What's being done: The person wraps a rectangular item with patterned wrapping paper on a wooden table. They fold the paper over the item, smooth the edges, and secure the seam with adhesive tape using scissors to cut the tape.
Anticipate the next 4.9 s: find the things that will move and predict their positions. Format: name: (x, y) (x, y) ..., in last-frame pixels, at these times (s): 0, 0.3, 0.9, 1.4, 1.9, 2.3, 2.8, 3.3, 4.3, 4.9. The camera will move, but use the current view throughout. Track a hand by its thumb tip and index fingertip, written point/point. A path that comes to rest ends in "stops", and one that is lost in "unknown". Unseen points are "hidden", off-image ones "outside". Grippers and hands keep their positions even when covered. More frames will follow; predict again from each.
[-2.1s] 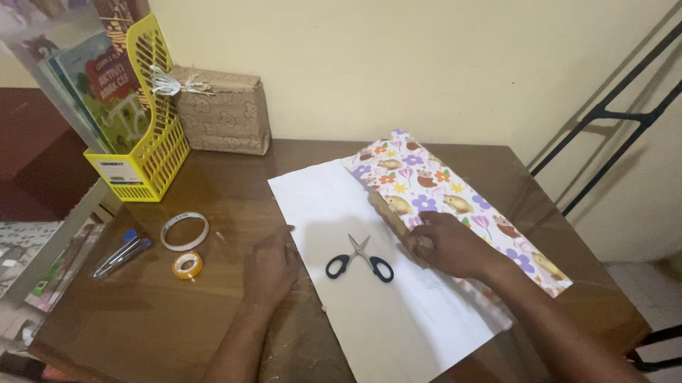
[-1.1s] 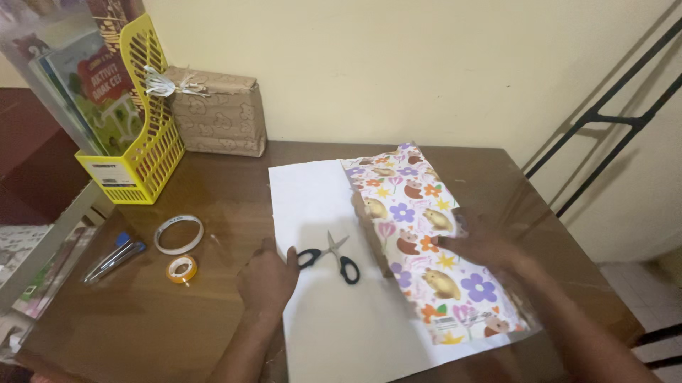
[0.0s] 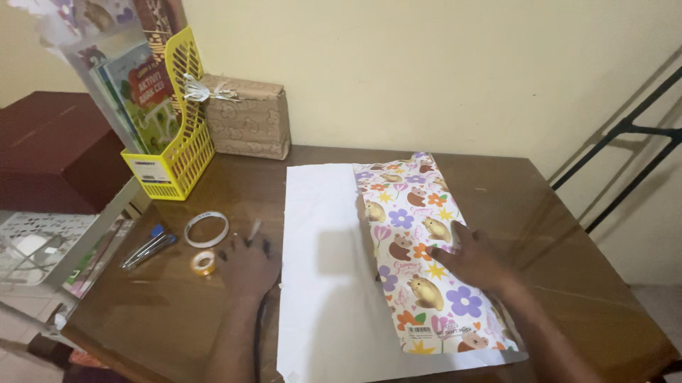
floral animal-print wrapping paper: (382, 253) (382, 254) (389, 251) (387, 254) (379, 254) (382, 255) (379, 255) (383, 260) (404, 263) (410, 263)
flat brown cardboard box: (365, 236) (365, 236) (373, 236) (368, 235) (369, 227) (379, 229) (372, 228) hidden hidden hidden
left hand: (271, 253)/(261, 235) (294, 247)/(280, 241) (295, 238)/(286, 220) (289, 234)/(292, 226) (290, 239)/(293, 231) (289, 240)/(288, 232) (295, 235)/(294, 222) (318, 217)/(316, 199) (362, 200)/(360, 184) (371, 195)/(360, 179)
right hand: (431, 250)/(455, 224) (446, 227)/(457, 226) (454, 235)/(453, 249) (446, 238)/(455, 221) (373, 240)/(382, 205) (389, 239)/(388, 202) (383, 247)/(382, 209) (365, 246)/(368, 215) (364, 267)/(366, 245) (371, 309)/(371, 262)

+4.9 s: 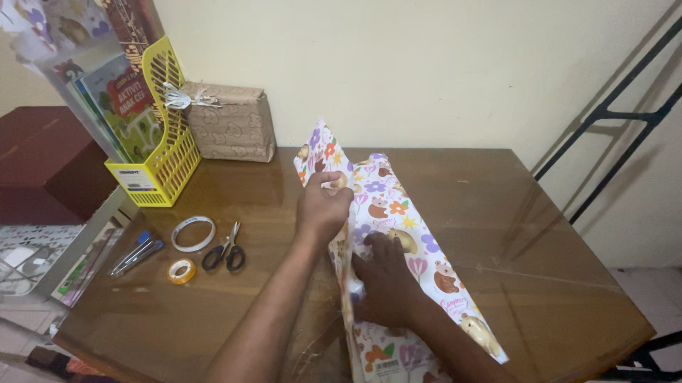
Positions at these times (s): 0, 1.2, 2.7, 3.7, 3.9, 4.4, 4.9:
floral animal-print wrapping paper: (389, 259) (385, 258) (381, 262) (365, 261) (364, 262) (362, 258) (360, 256)
left hand: (348, 193)/(337, 178) (324, 251)/(342, 237) (387, 290)/(380, 259) (363, 276)/(354, 246) (362, 281)/(339, 227) (359, 285)/(352, 231) (357, 286)/(359, 238)
right hand: (352, 306)/(353, 259) (374, 313)/(368, 292) (424, 248)/(423, 235) (391, 254)/(404, 227) (389, 257)/(400, 224) (380, 225)/(400, 209) (374, 228)/(386, 207)

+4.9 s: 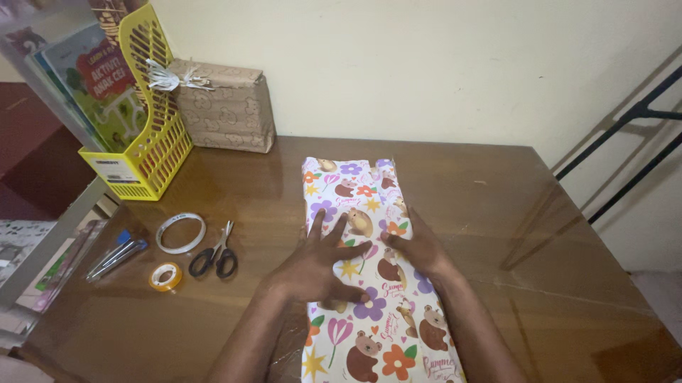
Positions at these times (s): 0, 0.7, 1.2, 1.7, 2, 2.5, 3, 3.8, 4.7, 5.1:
floral animal-print wrapping paper: (368, 266) (358, 252) (345, 243) (363, 229) (360, 229) (361, 235) stops
large white tape roll: (180, 232) (180, 232) (180, 232) (180, 232) (180, 232) (180, 232) (180, 232) (180, 232) (270, 177) (341, 204)
left hand: (364, 305)/(367, 247) (384, 346)/(383, 301) (344, 311)/(339, 278) (326, 260)/(336, 232) (326, 264)/(333, 237) (362, 281)/(356, 225) (366, 272)/(354, 230) (351, 280)/(346, 241) (260, 206)/(266, 196) (349, 235)/(343, 218)
right hand: (383, 235)/(397, 209) (399, 234)/(404, 215) (409, 266)/(398, 231) (401, 273)/(392, 230) (403, 269)/(384, 230) (391, 272)/(380, 235) (392, 267)/(378, 225) (363, 282)/(357, 232) (352, 280)/(355, 235) (355, 279)/(358, 233)

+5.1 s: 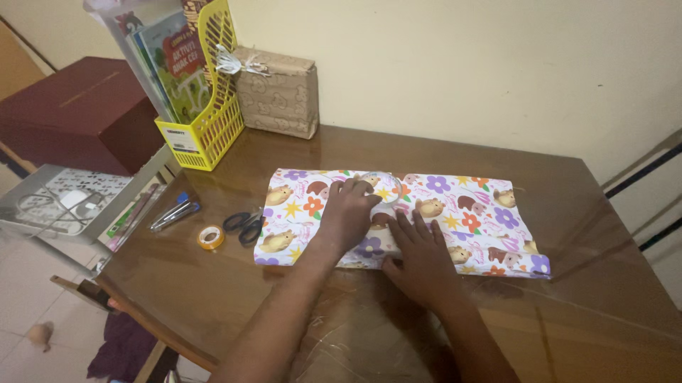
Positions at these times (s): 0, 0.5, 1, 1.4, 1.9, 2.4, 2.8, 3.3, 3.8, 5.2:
small yellow tape roll: (211, 237) (209, 239) (206, 240) (316, 228) (391, 225) (390, 232) (387, 229) (393, 239) (390, 235) (407, 303)
left hand: (384, 217)/(379, 200) (217, 218)/(221, 186) (214, 240)/(197, 213) (318, 245)/(296, 198) (378, 223)/(382, 212) (376, 234)/(377, 219) (374, 229)/(376, 211) (380, 237)/(382, 222) (377, 233)/(379, 221) (405, 301)/(399, 299)
right hand: (385, 259)/(392, 217) (381, 259)/(385, 218) (378, 264)/(383, 222) (379, 251)/(382, 220) (400, 228)/(396, 222) (412, 226)/(390, 227) (414, 229)/(393, 226) (416, 230)/(391, 234) (416, 226)/(390, 234) (482, 219)/(467, 209)

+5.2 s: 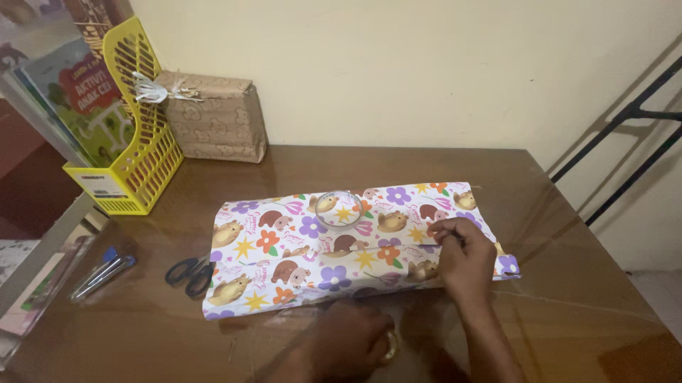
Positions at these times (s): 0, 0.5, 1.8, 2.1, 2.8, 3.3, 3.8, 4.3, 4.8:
left hand: (385, 343)/(378, 340) (372, 337)/(379, 320) (270, 255)/(264, 231) (218, 247)/(184, 223) (250, 261)/(249, 224) (274, 261)/(272, 238) (274, 249)/(271, 244) (283, 263)/(282, 247) (315, 270)/(311, 256)
right hand: (451, 237)/(435, 227) (439, 240)/(426, 228) (429, 237)/(419, 228) (426, 238)/(418, 231) (385, 257)/(380, 247) (372, 268)/(366, 256) (370, 271)/(365, 262) (365, 270)/(364, 247) (365, 270)/(365, 250)

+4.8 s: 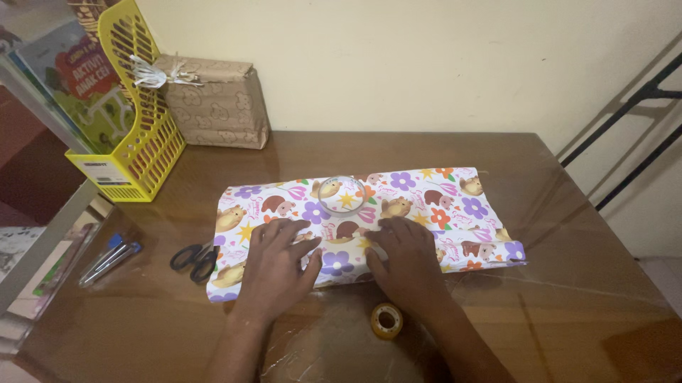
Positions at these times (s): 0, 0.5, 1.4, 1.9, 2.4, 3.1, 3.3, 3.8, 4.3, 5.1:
left hand: (319, 254)/(315, 241) (317, 250)/(315, 240) (316, 247)/(314, 241) (316, 247)/(314, 241) (315, 245)/(313, 240) (313, 247)/(312, 243) (313, 247)/(311, 243) (314, 245)/(312, 243) (316, 246)/(312, 243) (384, 328)/(377, 314)
right hand: (370, 255)/(370, 234) (371, 255)/(372, 234) (440, 236)/(419, 225) (435, 237)/(422, 231) (426, 234)/(418, 222) (409, 241)/(398, 232) (410, 240)/(398, 231) (411, 242)/(397, 230) (398, 237)/(393, 228) (411, 245)/(396, 225)

